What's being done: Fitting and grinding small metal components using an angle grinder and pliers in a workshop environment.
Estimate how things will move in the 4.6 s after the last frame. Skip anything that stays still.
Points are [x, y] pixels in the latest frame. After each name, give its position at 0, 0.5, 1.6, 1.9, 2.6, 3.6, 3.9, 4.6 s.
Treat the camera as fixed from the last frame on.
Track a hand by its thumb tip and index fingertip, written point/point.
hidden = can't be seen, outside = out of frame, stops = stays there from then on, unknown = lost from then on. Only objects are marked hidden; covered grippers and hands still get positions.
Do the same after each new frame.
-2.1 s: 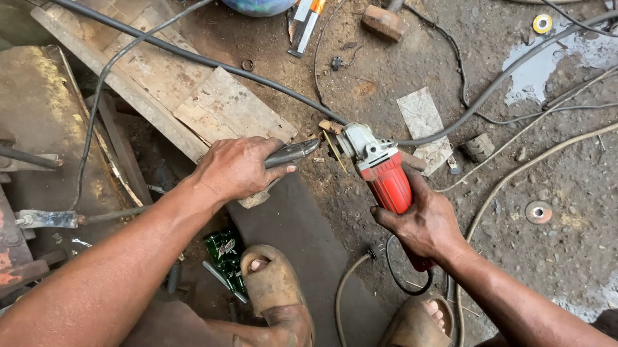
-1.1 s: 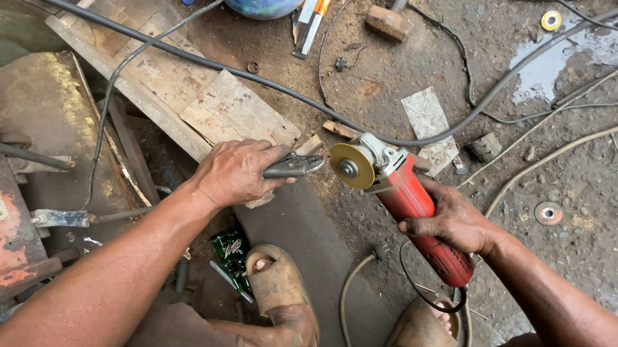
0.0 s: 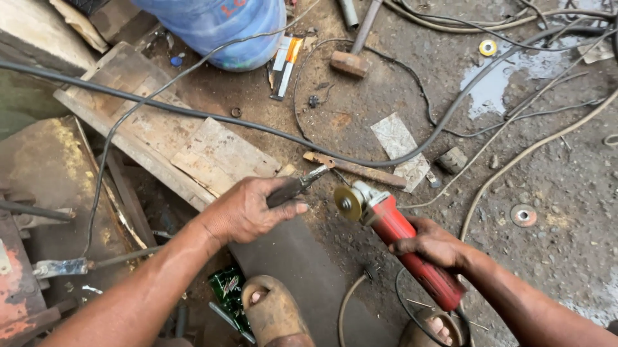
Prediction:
red angle grinder: [395, 233] [437, 174] [413, 228] [385, 254] [388, 245] stops
metal locking pliers: [290, 191] [414, 254] [359, 205] [339, 226] [331, 217] [333, 215] [368, 225] [376, 233]
small metal ring piece: [330, 166] hidden hidden hidden [365, 163] [362, 155] [406, 167] [416, 173]
left hand: [308, 204]/[302, 199] [429, 302]/[416, 232] [382, 229]/[387, 230] [350, 246]/[362, 262] [339, 223]/[357, 246] [333, 198]/[358, 229] [372, 211]/[393, 245] [383, 218]/[400, 250]
right hand: [389, 254]/[388, 238] [431, 161]/[410, 177] [389, 242]/[388, 223] [378, 260]/[374, 244] [383, 246]/[379, 228] [405, 178]/[397, 169] [414, 178]/[432, 168] [426, 181]/[436, 158]

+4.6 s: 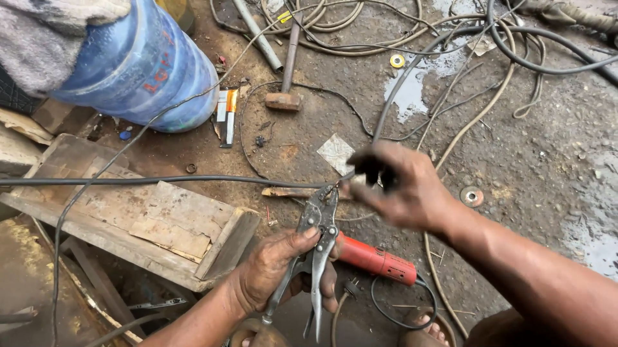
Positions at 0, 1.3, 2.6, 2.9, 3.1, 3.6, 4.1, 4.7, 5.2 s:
metal locking pliers: [313, 246] [416, 85] outside outside outside [358, 189] [348, 203] [337, 214] [365, 204]
small metal ring piece: [334, 185] hidden hidden hidden hidden hidden [276, 165] [262, 175] [221, 150]
left hand: [315, 231]/[338, 256] [442, 85]/[439, 80] unknown
right hand: [342, 189]/[347, 168] [444, 194]/[464, 103] outside outside outside [433, 244]/[360, 208] [437, 222]/[370, 230] [416, 245]/[343, 240] [384, 277]/[348, 232]

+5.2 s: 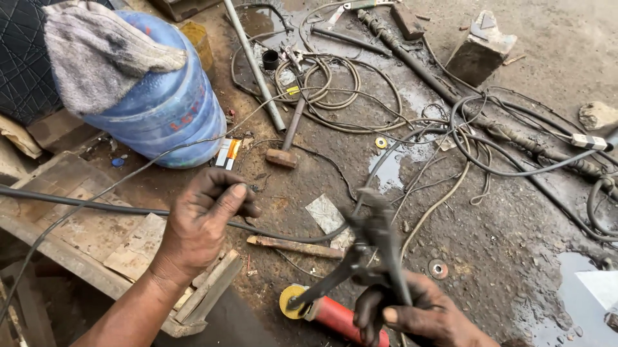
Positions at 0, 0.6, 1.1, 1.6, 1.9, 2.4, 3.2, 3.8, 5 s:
metal locking pliers: [372, 251] [396, 246] [367, 256] [356, 262] [352, 266] [358, 262] [355, 271] [353, 279] [362, 240]
small metal ring piece: [251, 188] [272, 203] [266, 200] [276, 206] [279, 209] [307, 218] [329, 248] [331, 256] [362, 204]
left hand: [242, 191]/[243, 186] [270, 214]/[270, 187] [261, 204]/[261, 200] [271, 207]/[273, 201] [275, 210]/[278, 195] [304, 219]/[305, 214] [320, 248]/[317, 213] [315, 259]/[321, 216] [372, 336]/[347, 257]
right hand: [387, 316]/[353, 275] [384, 265]/[375, 231] [360, 275]/[346, 256] [347, 277]/[339, 260] [344, 282]/[341, 250] [349, 274]/[346, 242] [348, 285]/[341, 251] [348, 288]/[340, 256] [344, 250]/[342, 235]

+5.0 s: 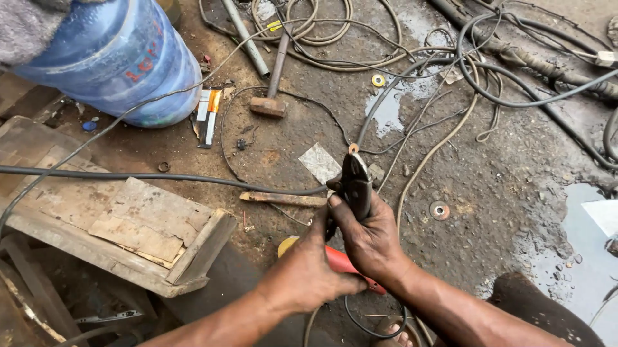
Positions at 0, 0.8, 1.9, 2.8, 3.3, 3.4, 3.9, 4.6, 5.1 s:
red angle grinder: [338, 260] [338, 260] [387, 172] [396, 180] [330, 236] [327, 240] [316, 235] [320, 234] [321, 232]
metal locking pliers: [354, 189] [332, 190] [324, 212] [304, 220] [200, 225] [202, 225] [209, 227] [214, 227] [217, 226]
small metal ring piece: [353, 148] [357, 143] [357, 148] [355, 198] [238, 193] [240, 194] [246, 198] [251, 198] [254, 197]
left hand: [367, 285]/[339, 207] [318, 235]/[324, 193] [349, 271]/[323, 225] [295, 250]/[283, 215] [201, 245]/[188, 224] [203, 244]/[190, 224] [205, 246]/[196, 225] [210, 247]/[201, 224] [213, 245]/[202, 222]
right hand: [335, 201]/[332, 184] [332, 205]/[331, 176] [381, 164]/[373, 170] [373, 180]/[388, 173] [322, 259]/[346, 212] [319, 262]/[333, 221] [308, 258]/[324, 216] [311, 255]/[325, 220] [313, 254]/[326, 217]

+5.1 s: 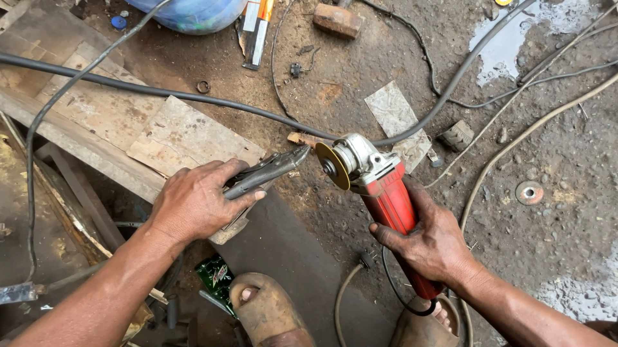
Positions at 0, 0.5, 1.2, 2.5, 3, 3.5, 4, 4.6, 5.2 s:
red angle grinder: [390, 204] [391, 204] [392, 202] [394, 198] [394, 201] [393, 199] [392, 197] [391, 206] [406, 195]
right hand: [376, 229]/[396, 184] [380, 227]/[405, 177] [380, 224]/[399, 177] [382, 223]/[399, 178] [379, 225]/[395, 182] [381, 222]/[396, 176] [380, 223]/[394, 180] [378, 230]/[396, 187] [401, 227]/[427, 170]

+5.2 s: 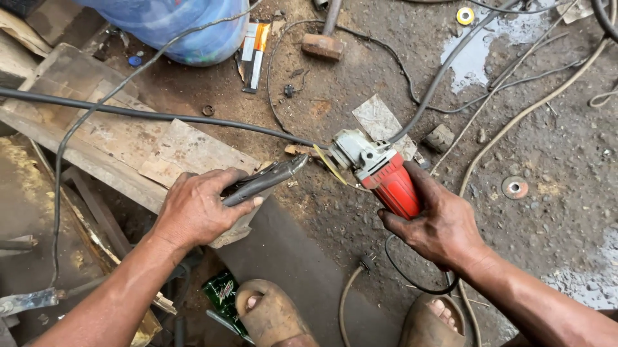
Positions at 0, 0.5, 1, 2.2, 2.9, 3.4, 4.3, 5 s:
red angle grinder: [391, 188] [393, 192] [406, 205] [415, 197] [419, 155] [415, 162] [392, 243] [381, 230]
metal locking pliers: [263, 180] [261, 178] [262, 181] [371, 185] [489, 224] [489, 235] [282, 96] [302, 140]
small metal ring piece: [309, 155] [308, 149] [317, 158] [449, 154] [597, 220] [594, 230] hidden [322, 85]
left hand: [258, 199]/[246, 178] [252, 201]/[243, 178] [259, 204]/[251, 174] [359, 231]/[342, 176] [447, 249]/[429, 197] [447, 275]/[432, 210] [307, 155]/[307, 142] [314, 187]/[315, 170]
right hand: [389, 218]/[407, 165] [391, 222]/[409, 170] [393, 234]/[396, 184] [408, 188]/[398, 187] [418, 132]/[402, 146] [414, 141]/[398, 149] [395, 254]/[379, 224] [392, 222]/[377, 202]

